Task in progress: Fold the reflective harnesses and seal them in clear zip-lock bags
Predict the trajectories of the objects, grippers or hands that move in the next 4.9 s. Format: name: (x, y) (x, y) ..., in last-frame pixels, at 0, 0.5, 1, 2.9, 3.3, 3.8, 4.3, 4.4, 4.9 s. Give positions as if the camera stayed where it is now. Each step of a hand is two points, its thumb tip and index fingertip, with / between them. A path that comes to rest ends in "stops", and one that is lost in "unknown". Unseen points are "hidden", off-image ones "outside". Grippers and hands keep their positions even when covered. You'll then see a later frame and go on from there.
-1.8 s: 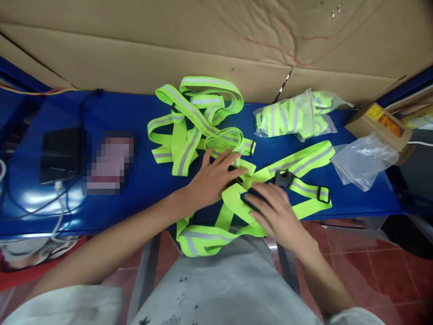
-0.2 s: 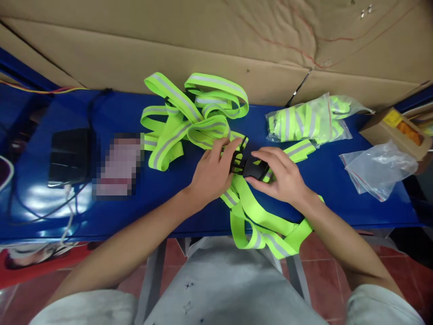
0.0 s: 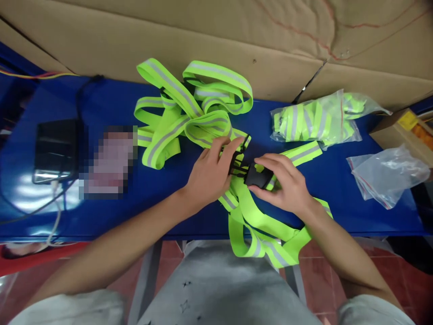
neon reflective harness with black buckle: (256, 204) (256, 207) (255, 211) (247, 187) (252, 183) (265, 190) (268, 189) (267, 182) (275, 181)
left hand: (224, 170)/(243, 141) (223, 170)/(245, 141) (232, 172)/(252, 149) unknown

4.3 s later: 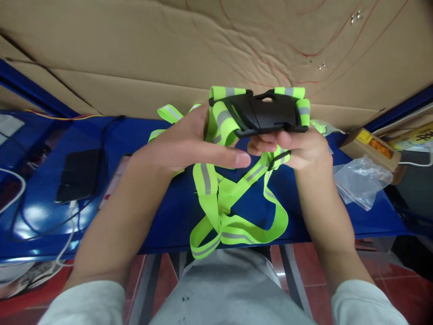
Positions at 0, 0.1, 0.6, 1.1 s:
neon reflective harness with black buckle: (242, 179) (243, 177) (248, 176) (244, 169)
left hand: (256, 158)/(244, 139) (261, 147)/(256, 133) (246, 113)/(259, 133) (257, 124)/(253, 132)
right hand: (275, 135)/(267, 137) (269, 127)/(261, 135) (287, 116)/(266, 115) (290, 88)/(268, 108)

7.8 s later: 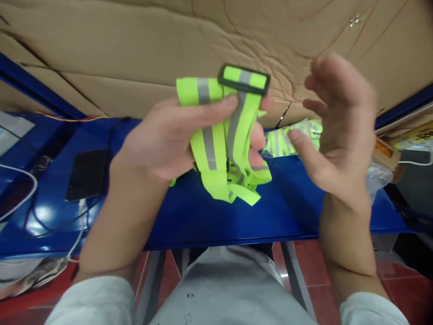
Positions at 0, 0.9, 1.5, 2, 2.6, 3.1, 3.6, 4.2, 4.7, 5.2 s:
neon reflective harness with black buckle: (227, 140) (250, 150) (250, 136) (243, 136) (248, 138) (259, 141) (258, 145) (255, 147) (247, 139) (244, 138)
left hand: (239, 95)/(271, 106) (260, 176)/(275, 187) (264, 116)/(269, 109) (263, 128)/(264, 105) (258, 150)/(256, 147) (270, 175)/(280, 174) (266, 166)/(266, 164) (266, 137)/(270, 137) (248, 117)/(256, 119) (245, 105)/(253, 112)

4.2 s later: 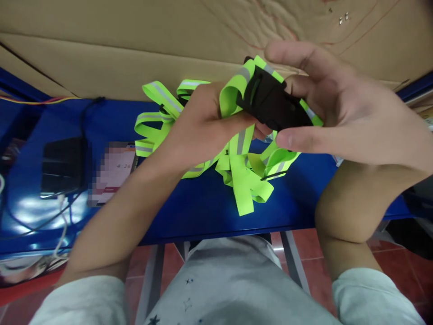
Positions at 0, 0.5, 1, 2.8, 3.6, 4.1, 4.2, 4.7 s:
neon reflective harness with black buckle: (254, 131) (242, 119) (238, 118) (237, 133) (253, 128) (249, 120) (249, 116) (257, 120)
left hand: (269, 116)/(275, 116) (243, 84)/(255, 88) (237, 65)/(251, 78) (268, 144)/(265, 134) (268, 163)/(271, 151) (268, 146)/(271, 138) (270, 146)/(274, 139) (272, 138)/(276, 119)

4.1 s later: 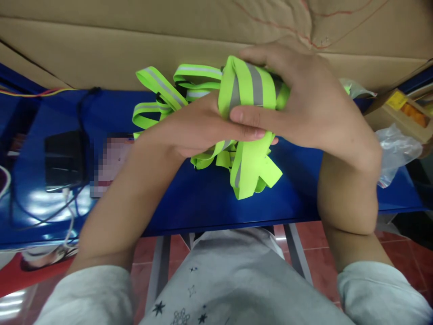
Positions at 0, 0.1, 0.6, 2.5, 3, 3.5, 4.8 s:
neon reflective harness with black buckle: (252, 104) (253, 99) (261, 104) (260, 110) (267, 116) (258, 119) (282, 102)
left hand: (274, 133)/(277, 125) (276, 133)/(281, 126) (278, 124)/(282, 102) (263, 67)/(283, 94) (260, 93)/(276, 103) unknown
right hand: (232, 118)/(233, 60) (234, 116)/(239, 39) (254, 79)/(265, 10) (299, 50)/(251, 18) (278, 36)/(239, 61) (283, 36)/(248, 52) (277, 35)/(271, 38)

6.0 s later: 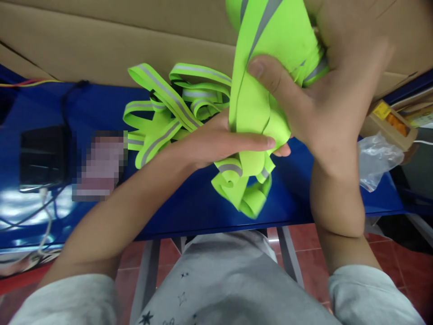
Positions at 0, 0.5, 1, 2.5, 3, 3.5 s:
neon reflective harness with black buckle: (260, 104) (253, 101) (248, 115) hidden (135, 8) outside
left hand: (277, 143)/(280, 129) (246, 116)/(245, 102) (237, 88)/(235, 88) unknown
right hand: (266, 57)/outside (272, 33)/(262, 80) (249, 52)/(242, 80) (190, 131)/(189, 109) (199, 148)/(191, 144) (229, 85)/(238, 23)

